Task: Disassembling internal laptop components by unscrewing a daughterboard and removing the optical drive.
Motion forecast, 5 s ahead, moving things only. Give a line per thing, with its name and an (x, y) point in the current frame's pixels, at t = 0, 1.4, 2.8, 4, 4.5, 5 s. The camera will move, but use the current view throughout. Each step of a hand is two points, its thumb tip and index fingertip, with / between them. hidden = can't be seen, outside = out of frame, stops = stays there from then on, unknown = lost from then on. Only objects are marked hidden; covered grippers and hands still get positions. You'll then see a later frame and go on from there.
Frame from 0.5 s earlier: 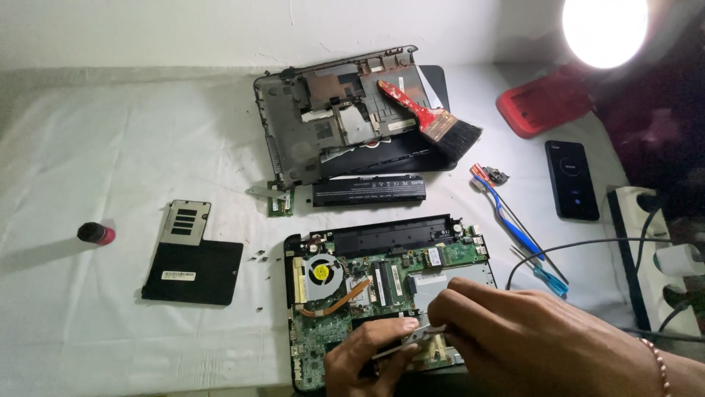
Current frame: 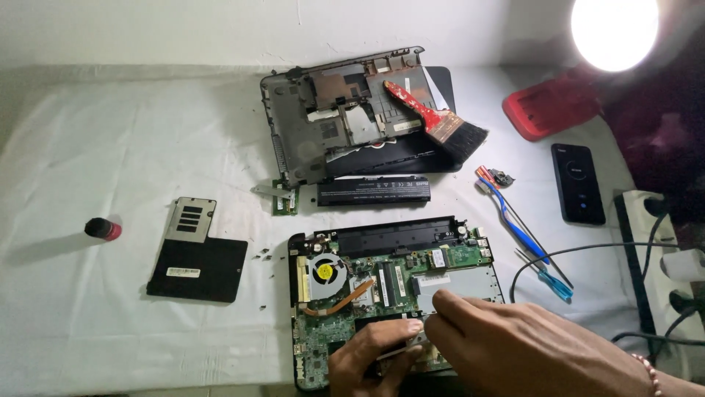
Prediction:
silver optical drive: (405, 346) (410, 334) (472, 311) (464, 304) stops
black screwdriver: hidden (508, 312) (553, 337) (540, 327) (538, 327) (534, 323)
left hand: (422, 346)/(415, 322) (401, 349)/(402, 323) (398, 319)/(398, 289) (414, 299)/(413, 272) stops
right hand: (471, 348)/(459, 352) (500, 320)/(480, 331) (515, 325)/(523, 311) (509, 318)/(509, 306) (507, 319)/(509, 303) (501, 314)/(506, 295)

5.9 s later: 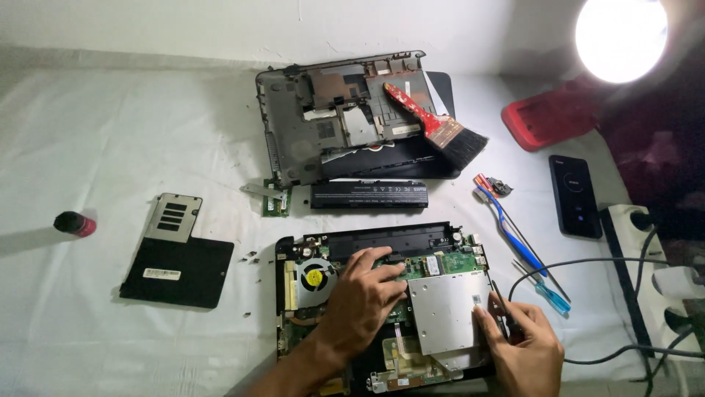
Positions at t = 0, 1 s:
left hand: (404, 299)/(406, 288) (312, 339)/(285, 309)
right hand: (478, 315)/(495, 294) (497, 327)/(500, 296)

